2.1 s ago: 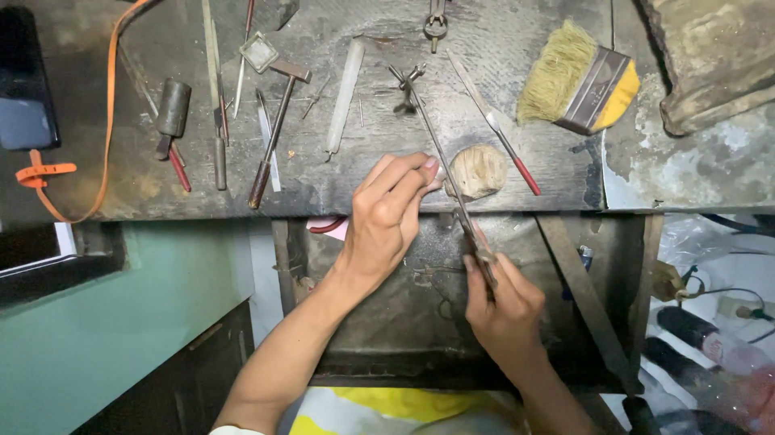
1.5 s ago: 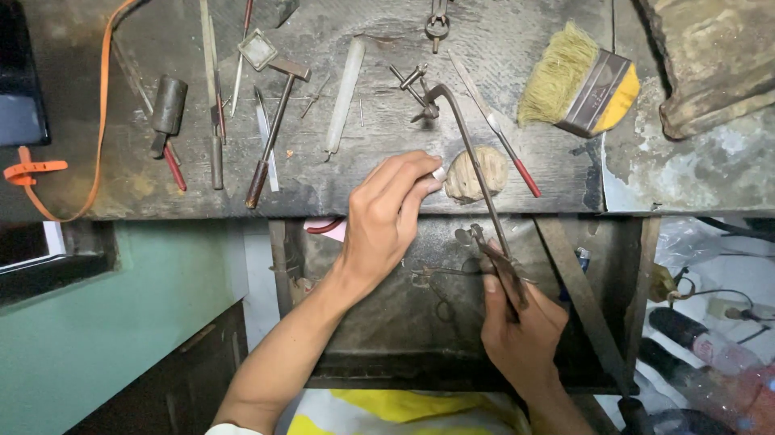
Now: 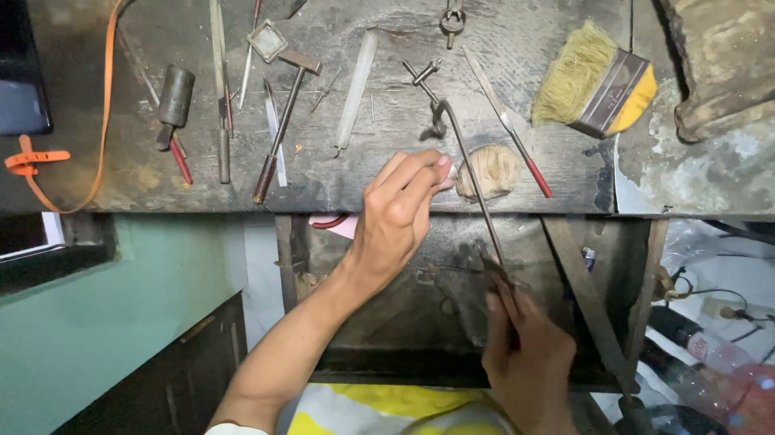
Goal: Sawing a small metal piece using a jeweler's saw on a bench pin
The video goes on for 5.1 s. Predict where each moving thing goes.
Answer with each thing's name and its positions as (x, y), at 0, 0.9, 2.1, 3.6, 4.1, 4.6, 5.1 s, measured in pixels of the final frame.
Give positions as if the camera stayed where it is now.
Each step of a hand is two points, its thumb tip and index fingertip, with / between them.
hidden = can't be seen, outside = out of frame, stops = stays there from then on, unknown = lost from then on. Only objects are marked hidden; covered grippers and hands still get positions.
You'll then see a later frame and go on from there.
jeweler's saw: (482, 203) (473, 169) (481, 180) (487, 214) (496, 204) (482, 187) (485, 197)
right hand: (490, 300)/(490, 275) (480, 260)/(481, 240) (487, 276)/(491, 252) (501, 307)/(495, 313) (497, 296)/(500, 267) (489, 281)/(490, 258) (498, 296)/(497, 265)

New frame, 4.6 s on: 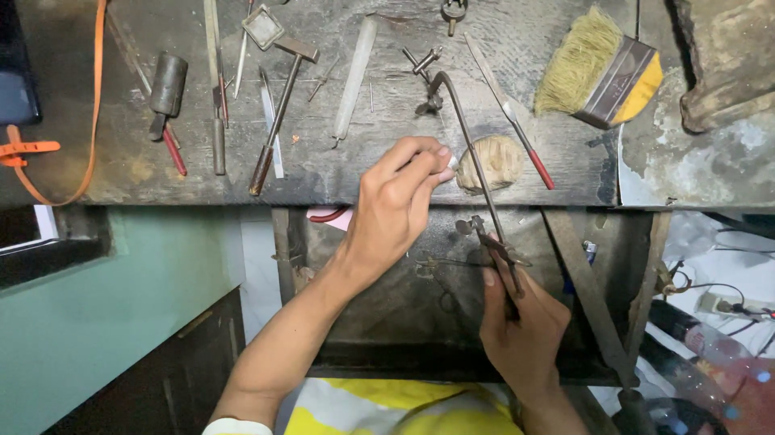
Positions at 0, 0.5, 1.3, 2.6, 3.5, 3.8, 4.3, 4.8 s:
jeweler's saw: (482, 179) (485, 190) (492, 196) (488, 204) (479, 183) (475, 164) (491, 198) (478, 185)
right hand: (488, 275)/(489, 251) (498, 290)/(496, 259) (496, 291)/(494, 265) (493, 298)/(494, 266) (480, 274)/(481, 247) (479, 260)/(480, 236) (488, 282)/(493, 256) (479, 268)/(478, 247)

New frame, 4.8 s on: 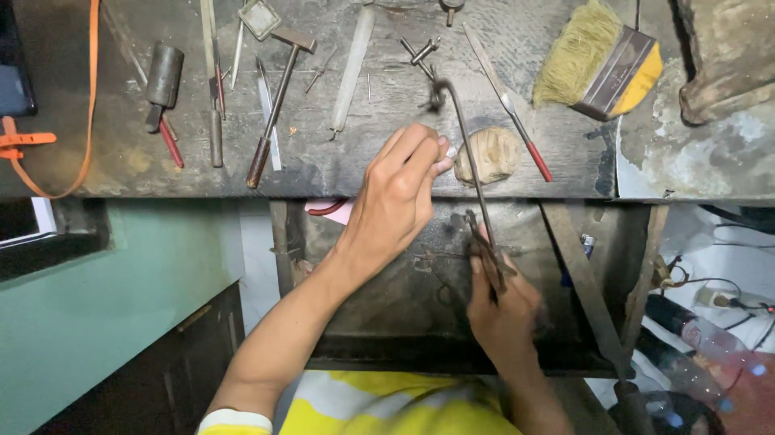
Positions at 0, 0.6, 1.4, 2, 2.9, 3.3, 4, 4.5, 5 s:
jeweler's saw: (476, 179) (478, 187) (641, 149) (640, 132) (645, 137) (644, 133) (631, 130) (579, 172) (502, 192)
small silver ring: (452, 151) (453, 154) (479, 189) (477, 189) (479, 187) (478, 186) (475, 186) (456, 159) (461, 157)
left hand: (430, 155)/(429, 173) (434, 155)/(428, 176) (466, 195)/(474, 181) (463, 194)/(471, 177) (463, 193)/(467, 159) (463, 192)/(468, 158) (466, 191)/(472, 176) (455, 168)/(457, 148) (453, 164)/(463, 142)
right hand: (476, 262)/(476, 241) (477, 265)/(480, 242) (497, 213)/(526, 186) (479, 197)/(518, 162) (482, 196)/(520, 165) (484, 194)/(517, 166) (488, 192)/(515, 163) (509, 273)/(563, 216) (489, 281)/(493, 259)

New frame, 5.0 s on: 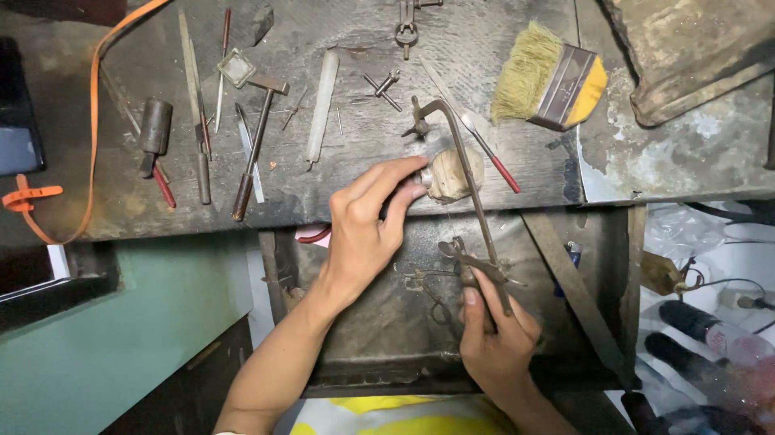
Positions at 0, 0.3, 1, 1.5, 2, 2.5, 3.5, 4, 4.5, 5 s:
jeweler's saw: (477, 205) (469, 205) (478, 202) (468, 199) (459, 208) (479, 195) (470, 199) (462, 182) (471, 222) (458, 184)
left hand: (419, 183)/(425, 162) (418, 184)/(424, 177) (417, 184)/(424, 180) (418, 182)/(422, 180) (413, 182)/(423, 177) (418, 181)/(426, 174) (419, 179)/(421, 188) stops
right hand: (472, 294)/(475, 272) (465, 289)/(466, 268) (467, 289)/(470, 269) (457, 290)/(462, 268) (455, 287)/(455, 264) (468, 283)/(471, 261) (465, 291)/(466, 266) (460, 272)/(464, 246) (476, 308)/(474, 285) (459, 273)/(461, 247)

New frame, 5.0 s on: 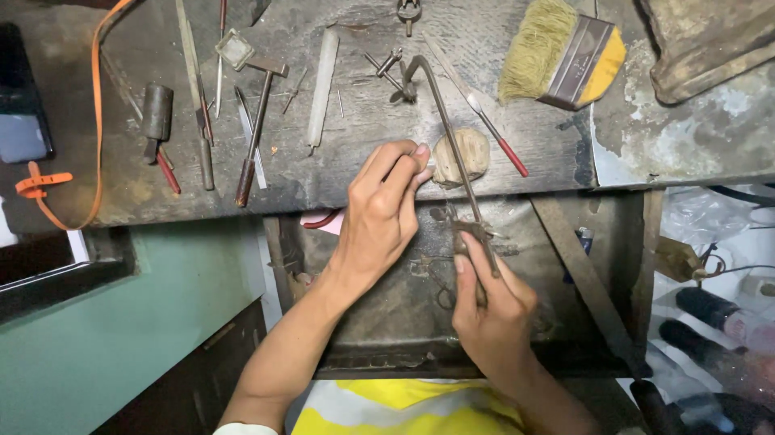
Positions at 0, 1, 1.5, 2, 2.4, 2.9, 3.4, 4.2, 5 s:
jeweler's saw: (461, 169) (488, 179) (498, 156) (499, 197) (483, 188) (471, 187) (472, 180) (470, 192) (473, 198)
left hand: (420, 166)/(424, 169) (420, 168)/(427, 151) (422, 167)/(426, 165) (422, 167)/(425, 168) (421, 166)/(424, 167) (420, 166)/(421, 173) (420, 164)/(420, 174) stops
right hand: (461, 261)/(463, 234) (475, 269)/(477, 243) (471, 251)/(469, 220) (482, 290)/(483, 262) (471, 277)/(475, 251) (463, 278)/(466, 251) (465, 268)/(467, 244) (459, 274)/(464, 249) (463, 278)/(467, 252)

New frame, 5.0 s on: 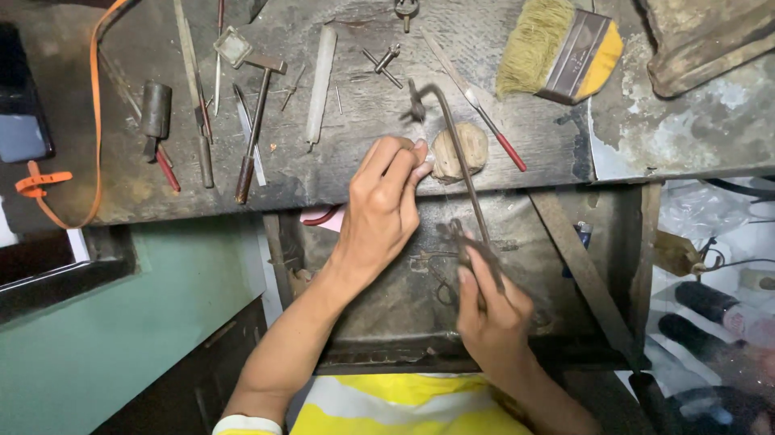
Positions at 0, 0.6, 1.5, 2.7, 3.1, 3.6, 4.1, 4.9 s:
jeweler's saw: (472, 193) (467, 204) (535, 210) (547, 200) (509, 192) (475, 161) (465, 165) (485, 209)
small silver ring: (430, 157) (430, 157) (412, 149) (408, 156) (412, 154) (430, 160) stops
left hand: (419, 159)/(416, 174) (419, 159)/(416, 174) (408, 157)/(414, 140) (412, 165)/(400, 149) (416, 167)/(405, 142) (424, 166)/(425, 158) (423, 165)/(423, 165) (422, 164)/(421, 167)
right hand: (463, 273)/(466, 248) (461, 276)/(468, 251) (491, 276)/(502, 257) (493, 272)/(507, 255) (477, 276)/(491, 251) (465, 253)/(472, 230) (461, 252)/(463, 232) (476, 296)/(477, 274)

